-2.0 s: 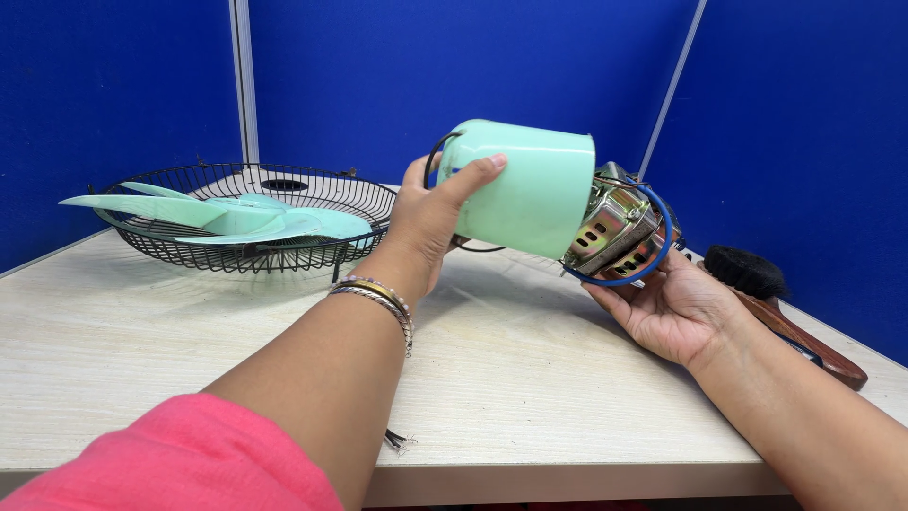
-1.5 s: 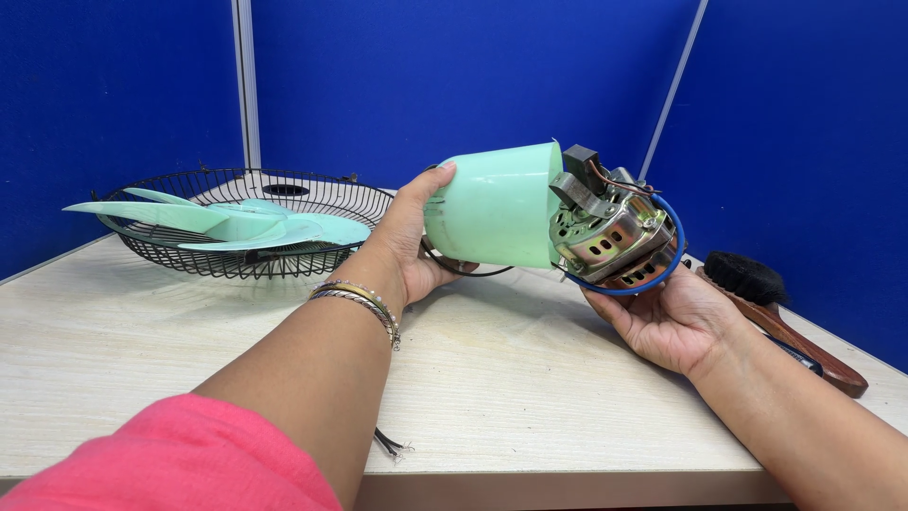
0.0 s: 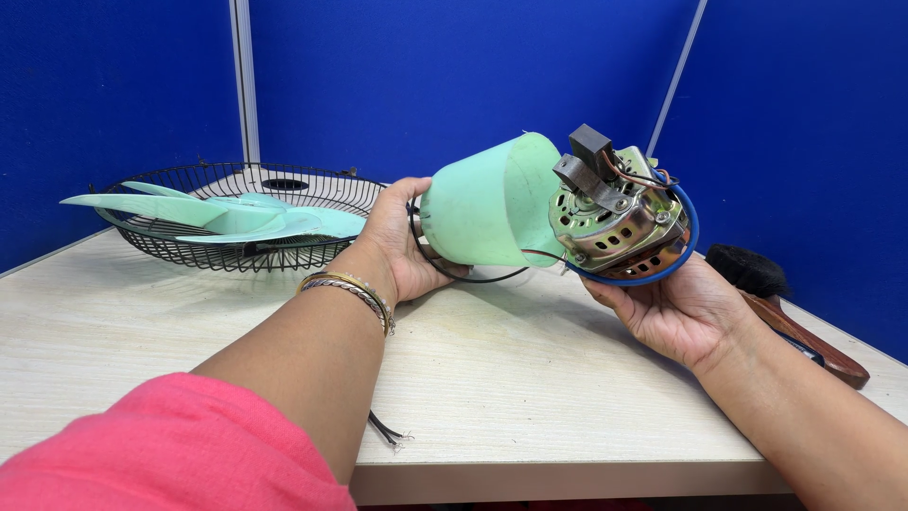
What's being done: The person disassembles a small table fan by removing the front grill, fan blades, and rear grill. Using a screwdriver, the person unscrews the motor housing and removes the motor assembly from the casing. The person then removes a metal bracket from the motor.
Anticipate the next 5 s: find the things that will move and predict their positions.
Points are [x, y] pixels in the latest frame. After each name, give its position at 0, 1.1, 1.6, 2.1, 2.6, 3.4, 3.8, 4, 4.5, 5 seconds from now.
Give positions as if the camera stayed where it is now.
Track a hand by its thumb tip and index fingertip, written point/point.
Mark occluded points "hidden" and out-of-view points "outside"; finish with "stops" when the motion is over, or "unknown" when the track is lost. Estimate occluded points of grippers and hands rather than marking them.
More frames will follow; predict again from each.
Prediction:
mint green motor casing: [491, 203] [500, 209] [525, 199] [419, 211] stops
metal fan motor: [619, 216] [633, 223] [635, 223] [613, 240] [595, 244] [583, 250] [575, 244] [576, 242] stops
black-handled screwdriver: [802, 348] [802, 348] [802, 348] [802, 348] [802, 348] [802, 348] [719, 315] [726, 314] [732, 295] [795, 290]
left hand: [428, 173]/[459, 213] [466, 166]/[445, 182] [575, 205]/[512, 135] [614, 312]/[571, 177] [594, 310]/[568, 185] [581, 317]/[551, 200] [575, 310]/[551, 197] [576, 304]/[556, 194] [577, 296]/[551, 193] [572, 292]/[549, 195]
right hand: [635, 225]/[594, 233] [646, 225]/[595, 241] [650, 224]/[596, 242] [623, 233]/[583, 254] [624, 239]/[574, 248] [642, 239]/[608, 249] [734, 334]/[746, 298] [744, 342]/[764, 303] [775, 328]/[793, 303] outside/[899, 339]

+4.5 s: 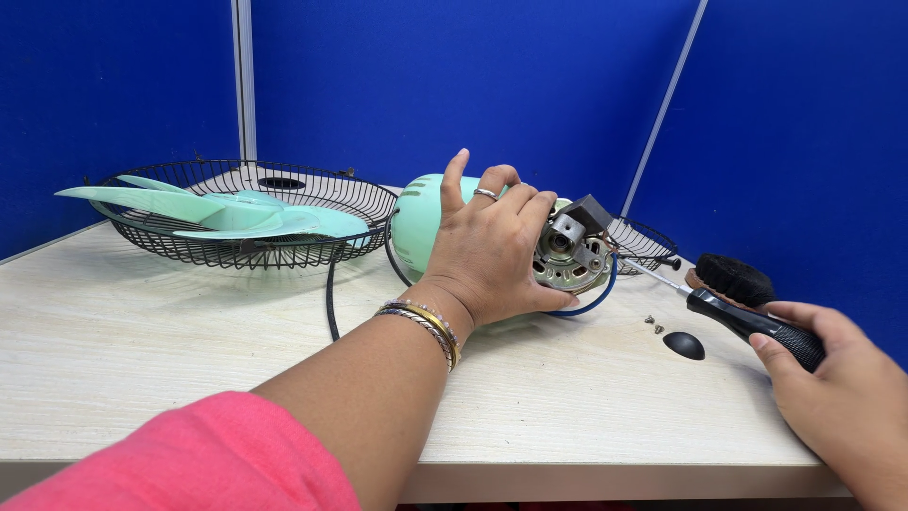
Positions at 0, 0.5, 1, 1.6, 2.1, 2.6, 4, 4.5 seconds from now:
black-handled screwdriver: [724, 311] [784, 307] [787, 328] [770, 299] [763, 296] [747, 290] [760, 289] [756, 292]
left hand: [572, 308]/[548, 206] [567, 304]/[547, 207] [571, 305]/[547, 206] [572, 307]/[552, 208] [567, 307]/[552, 212] [556, 301]/[550, 208] [547, 298]/[556, 192] [548, 299]/[563, 170]
right hand: [764, 345]/[782, 320] [895, 355]/[884, 358] [906, 361]/[848, 354] outside/[838, 337] [900, 330]/[835, 333] [821, 300]/[816, 288] [807, 302]/[879, 244] [791, 305]/[820, 266]

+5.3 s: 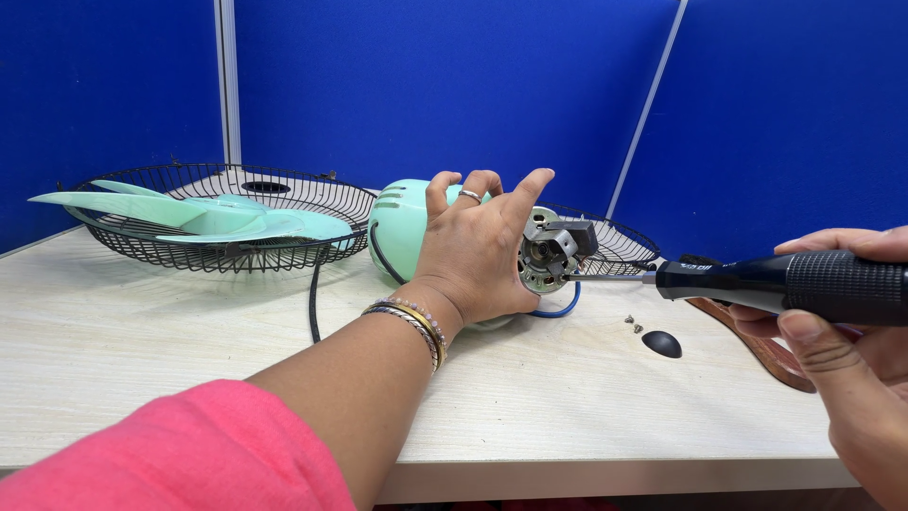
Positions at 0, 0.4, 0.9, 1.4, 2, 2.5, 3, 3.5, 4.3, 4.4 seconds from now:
black-handled screwdriver: [731, 281] [726, 286] [736, 274] [743, 271] [740, 272] [745, 272] [747, 274] [748, 269] [746, 264] [745, 260]
left hand: [539, 300]/[552, 176] [538, 297]/[552, 177] [536, 301]/[552, 186] [535, 305]/[535, 198] [538, 301]/[536, 215] [539, 301]/[537, 215] [541, 299]/[536, 214] [543, 297]/[536, 217] [544, 297]/[536, 208] [545, 298]/[537, 208]
right hand: [768, 312]/[778, 259] [750, 340]/[809, 257] [813, 287]/[819, 234] [816, 267]/[811, 234] [811, 254]/[793, 243] [817, 274]/[812, 230] [813, 245]/[819, 252] [786, 271]/[786, 244] [825, 273]/[834, 231] [826, 267]/[840, 227]

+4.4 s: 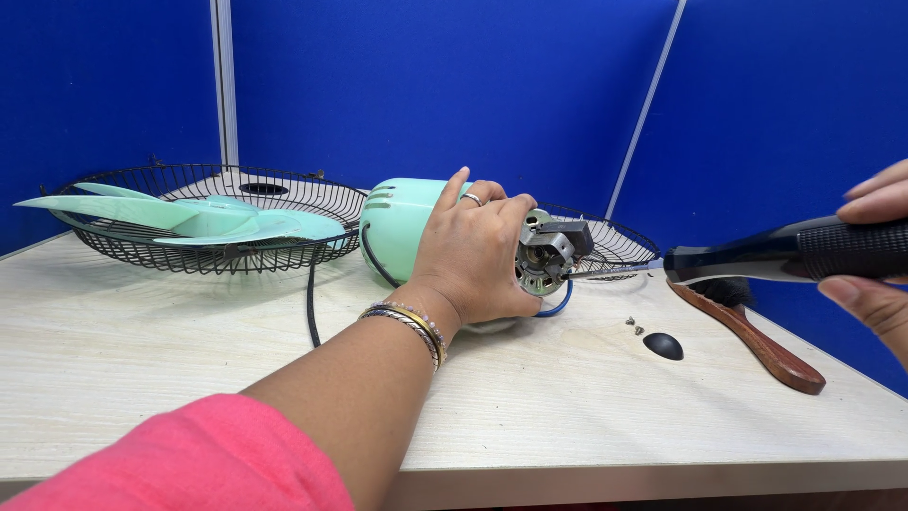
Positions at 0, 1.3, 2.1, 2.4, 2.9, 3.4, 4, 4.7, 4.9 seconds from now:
black-handled screwdriver: [738, 260] hidden [735, 255] [733, 263] [735, 263] [738, 271] [737, 276] [732, 285] [734, 284]
left hand: [539, 300]/[530, 209] [539, 298]/[531, 179] stops

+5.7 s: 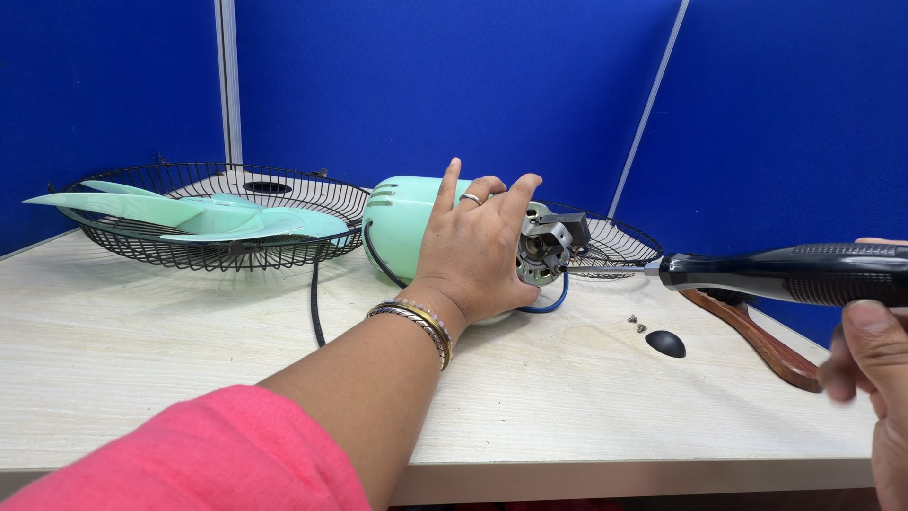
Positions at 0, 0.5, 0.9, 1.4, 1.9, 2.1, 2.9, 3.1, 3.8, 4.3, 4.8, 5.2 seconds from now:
black-handled screwdriver: [738, 274] [735, 288] [740, 278] [738, 292] [739, 283] [739, 287] [741, 274] [738, 272] [738, 282] [739, 293] stops
right hand: [853, 294]/[837, 292] [827, 308]/[846, 281] [859, 299]/[872, 247] [833, 311]/[855, 291] [833, 301]/[846, 284] [836, 295]/[835, 309] [841, 267]/[872, 229] [818, 297]/[829, 250] [844, 301]/[843, 255] [820, 302]/[850, 248] [811, 313]/[853, 265] [806, 301]/[861, 251]

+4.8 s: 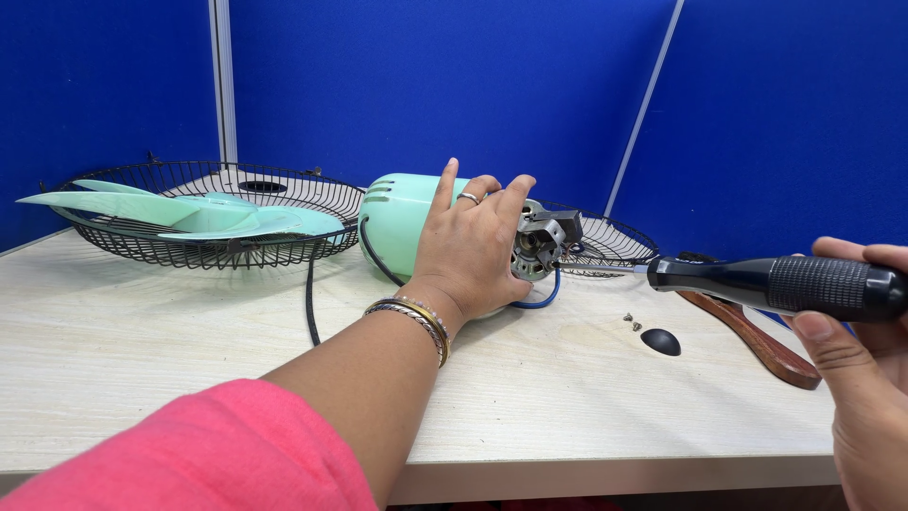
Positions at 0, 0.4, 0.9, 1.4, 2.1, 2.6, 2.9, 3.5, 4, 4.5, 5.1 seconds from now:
right hand: [799, 310]/[840, 262] [794, 297]/[848, 248] [836, 298]/[848, 253] [815, 298]/[839, 269] [810, 304]/[832, 286] [832, 297]/[864, 234] [815, 286]/[836, 253] [823, 293]/[806, 246] [801, 297]/[831, 251] [812, 296]/[830, 293] [828, 305]/[843, 275]

